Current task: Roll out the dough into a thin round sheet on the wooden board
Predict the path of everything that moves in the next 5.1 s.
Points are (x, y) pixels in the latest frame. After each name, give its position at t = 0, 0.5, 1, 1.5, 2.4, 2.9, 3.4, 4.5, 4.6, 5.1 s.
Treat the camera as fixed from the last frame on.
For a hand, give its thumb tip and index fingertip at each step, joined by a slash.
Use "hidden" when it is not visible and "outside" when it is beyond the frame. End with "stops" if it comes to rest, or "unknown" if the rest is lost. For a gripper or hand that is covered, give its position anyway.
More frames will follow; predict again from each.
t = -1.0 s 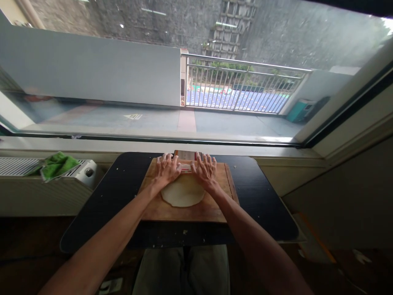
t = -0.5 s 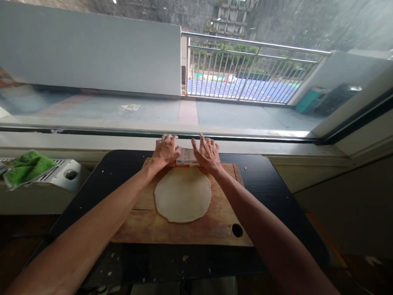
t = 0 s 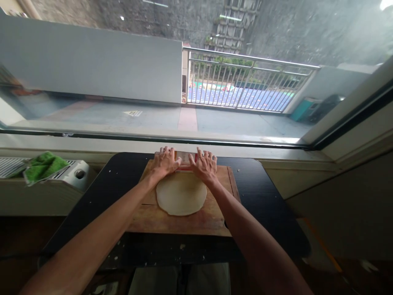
wooden rolling pin with red label: (185, 167) (184, 169) (185, 165) (185, 167) (182, 197) (188, 188) (199, 182) (185, 178) (185, 175) (186, 173)
round sheet of dough: (182, 193) (182, 193) (182, 193) (182, 193) (182, 193) (182, 193) (182, 201) stops
left hand: (178, 158)/(175, 151) (177, 165)/(174, 156) (178, 148)/(175, 144) (178, 158)/(175, 153) (171, 202)/(176, 192) (162, 171)/(158, 176) (164, 199)/(155, 204) (171, 171)/(173, 157) (172, 165)/(172, 154) (175, 168)/(175, 158)
right hand: (190, 154)/(198, 147) (191, 163)/(197, 155) (190, 146)/(197, 144) (190, 157)/(196, 149) (196, 207)/(193, 189) (217, 196)/(211, 193) (221, 199)/(217, 194) (197, 167)/(199, 156) (196, 163)/(197, 153) (196, 168)/(195, 161)

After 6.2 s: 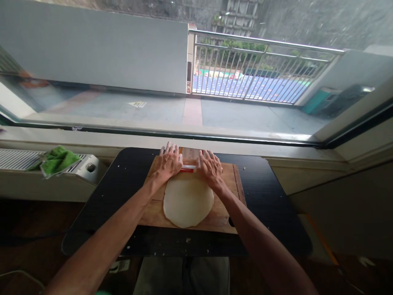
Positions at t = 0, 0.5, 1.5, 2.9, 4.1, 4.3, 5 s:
wooden rolling pin with red label: (189, 169) (188, 177) (189, 170) (191, 170) (191, 175) (192, 171) (195, 174)
left hand: (180, 156)/(178, 145) (179, 172)/(179, 156) (182, 155)/(180, 143) (181, 164)/(182, 149) (183, 170)/(182, 154) (185, 171)/(185, 155) (184, 167)/(182, 152)
right hand: (199, 160)/(198, 151) (197, 176)/(200, 164) (200, 160)/(199, 152) (197, 161)/(202, 151) (196, 168)/(202, 158) (195, 162)/(201, 151) (197, 158)/(201, 157)

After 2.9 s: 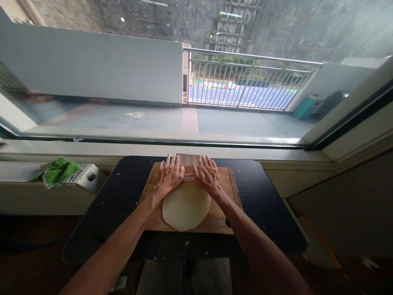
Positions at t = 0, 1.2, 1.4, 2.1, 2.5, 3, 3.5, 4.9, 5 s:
left hand: (179, 170)/(180, 155) (181, 175)/(180, 160) (183, 176)/(183, 161) (182, 173)/(180, 158) (182, 180)/(180, 164) (180, 177)/(183, 164) (178, 171)/(180, 157) (185, 170)/(179, 154) (184, 171)/(179, 154)
right hand: (194, 166)/(199, 156) (193, 173)/(199, 163) (193, 167)/(198, 156) (194, 163)/(198, 162) (197, 175)/(200, 165) (202, 169)/(205, 157) (202, 165)/(207, 152) (199, 165)/(205, 157) (199, 166)/(205, 158)

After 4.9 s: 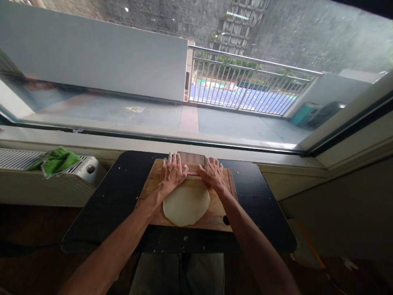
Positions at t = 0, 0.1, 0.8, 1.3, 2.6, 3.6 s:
wooden rolling pin with red label: (192, 176) (192, 177) (193, 177) (193, 176) (192, 177) (188, 194)
left hand: (186, 169)/(181, 153) (185, 170)/(181, 153) (182, 175)/(183, 163) (187, 170)/(184, 161) (186, 169)/(184, 159) (176, 186)/(175, 175)
right hand: (200, 165)/(205, 158) (199, 166)/(205, 159) (198, 165)/(204, 157) (197, 163)/(203, 158) (197, 165)/(203, 158) (200, 192)/(207, 178)

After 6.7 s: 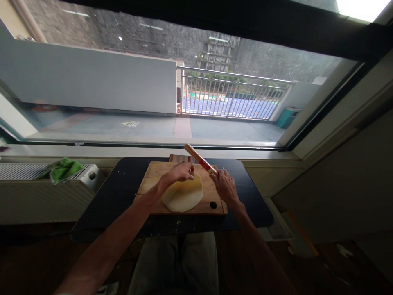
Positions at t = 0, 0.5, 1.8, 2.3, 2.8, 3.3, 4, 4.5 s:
wooden rolling pin with red label: (202, 161) (196, 170) (180, 187) (179, 189) (179, 186) (181, 178) (179, 183) (181, 174)
right hand: (212, 174)/(213, 175) (207, 179)/(209, 181) (193, 172)/(195, 162) (194, 180)/(195, 165) (193, 172)/(197, 158) (192, 161)/(195, 151) (193, 172)/(196, 159) (192, 154)/(194, 148)

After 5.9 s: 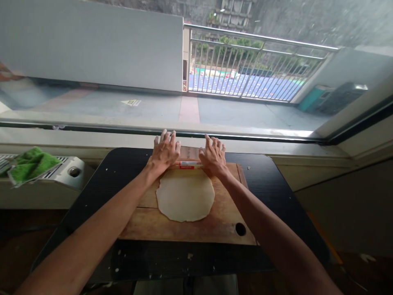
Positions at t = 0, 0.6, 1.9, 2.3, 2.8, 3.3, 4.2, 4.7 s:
wooden rolling pin with red label: (189, 165) (189, 176) (189, 173) (190, 171) (190, 162) (189, 171) (215, 168) (213, 173)
left hand: (178, 143)/(175, 131) (177, 166)/(173, 151) (177, 166)/(176, 155) (179, 162)/(177, 152) (181, 146)/(178, 135) (179, 165)/(175, 149) unknown
right hand: (203, 149)/(206, 135) (202, 169)/(207, 152) (203, 167)/(207, 152) (203, 164)/(208, 149) (202, 146)/(206, 135) (200, 169)/(202, 156) (230, 186)/(232, 185) (218, 194)/(221, 193)

